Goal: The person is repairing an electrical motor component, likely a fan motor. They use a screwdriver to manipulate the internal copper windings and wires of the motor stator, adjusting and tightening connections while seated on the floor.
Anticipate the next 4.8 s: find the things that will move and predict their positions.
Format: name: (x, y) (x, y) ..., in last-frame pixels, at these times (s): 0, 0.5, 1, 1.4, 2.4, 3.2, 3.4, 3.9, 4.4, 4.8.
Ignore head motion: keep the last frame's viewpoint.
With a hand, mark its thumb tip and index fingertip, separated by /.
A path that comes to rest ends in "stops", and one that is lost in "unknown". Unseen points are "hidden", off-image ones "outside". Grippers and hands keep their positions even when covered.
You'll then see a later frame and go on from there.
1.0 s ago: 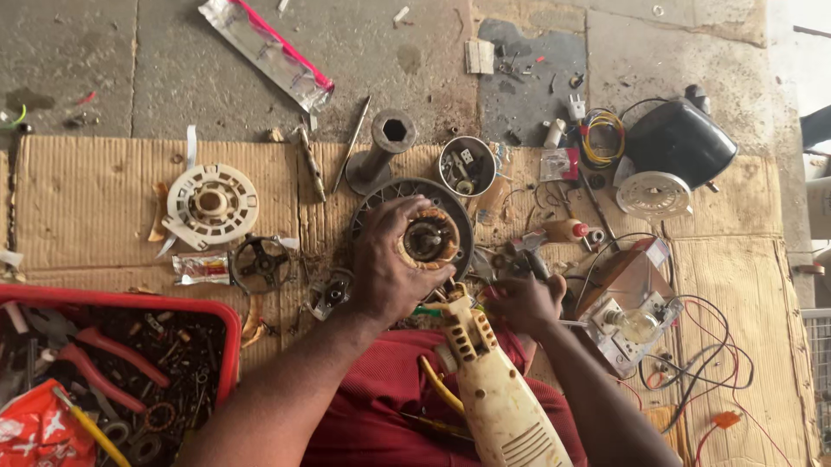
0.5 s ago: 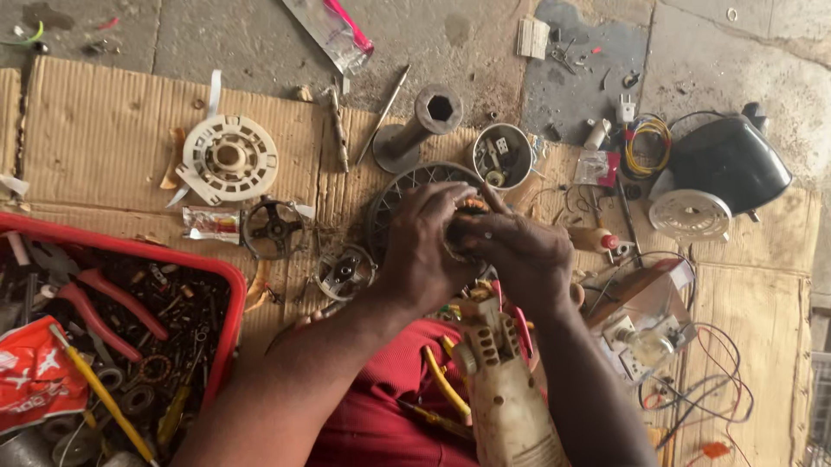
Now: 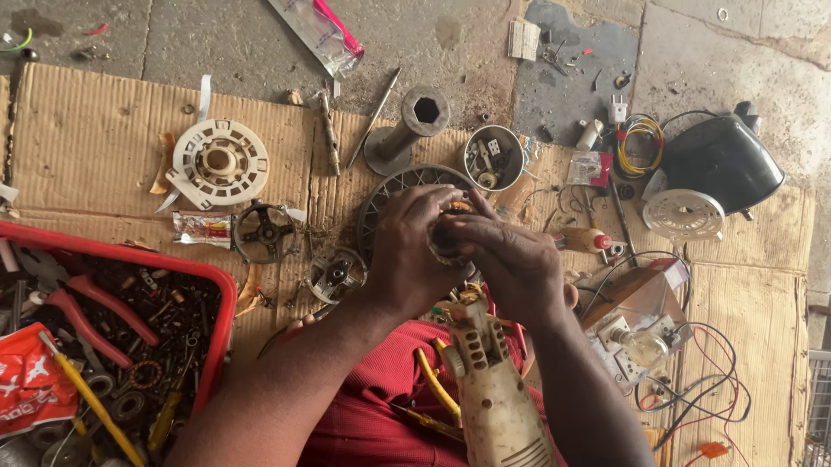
motor stator with copper windings: (451, 230) (435, 237) (434, 237) (436, 240) (437, 238) (435, 238) (434, 237) (438, 238) stops
left hand: (467, 251)/(452, 188) (433, 285)/(384, 199) (434, 275)/(410, 219) (442, 280)/(422, 231) (423, 255)/(426, 231) (425, 253)/(428, 229) (423, 254)/(425, 227) (423, 250)/(420, 225) (429, 256)/(429, 231) (429, 255)/(427, 232)
right hand: (462, 248)/(458, 227) (456, 251)/(465, 227) (459, 260)/(483, 232) (470, 226)/(502, 271) (458, 228)/(490, 270) (459, 238)/(480, 259) (459, 242)/(460, 243) (466, 233)/(500, 261) (476, 229)/(509, 282) (472, 248)/(484, 249)

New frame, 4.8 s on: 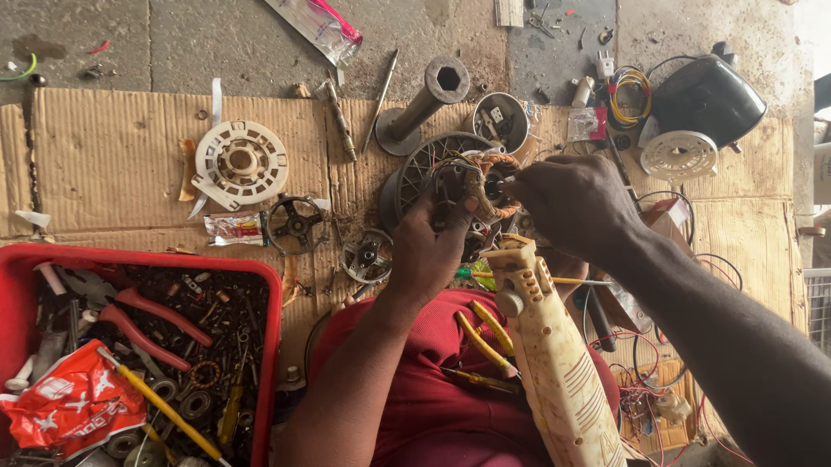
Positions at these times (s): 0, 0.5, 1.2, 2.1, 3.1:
left hand: (475, 199)/(462, 184) (473, 201)/(462, 185) (473, 201)/(465, 182) (473, 202)/(465, 186) (339, 217)/(331, 204)
right hand: (510, 188)/(518, 190) (504, 173)/(533, 211) (506, 180)/(539, 213) (504, 173)/(533, 218) (505, 171)/(538, 204)

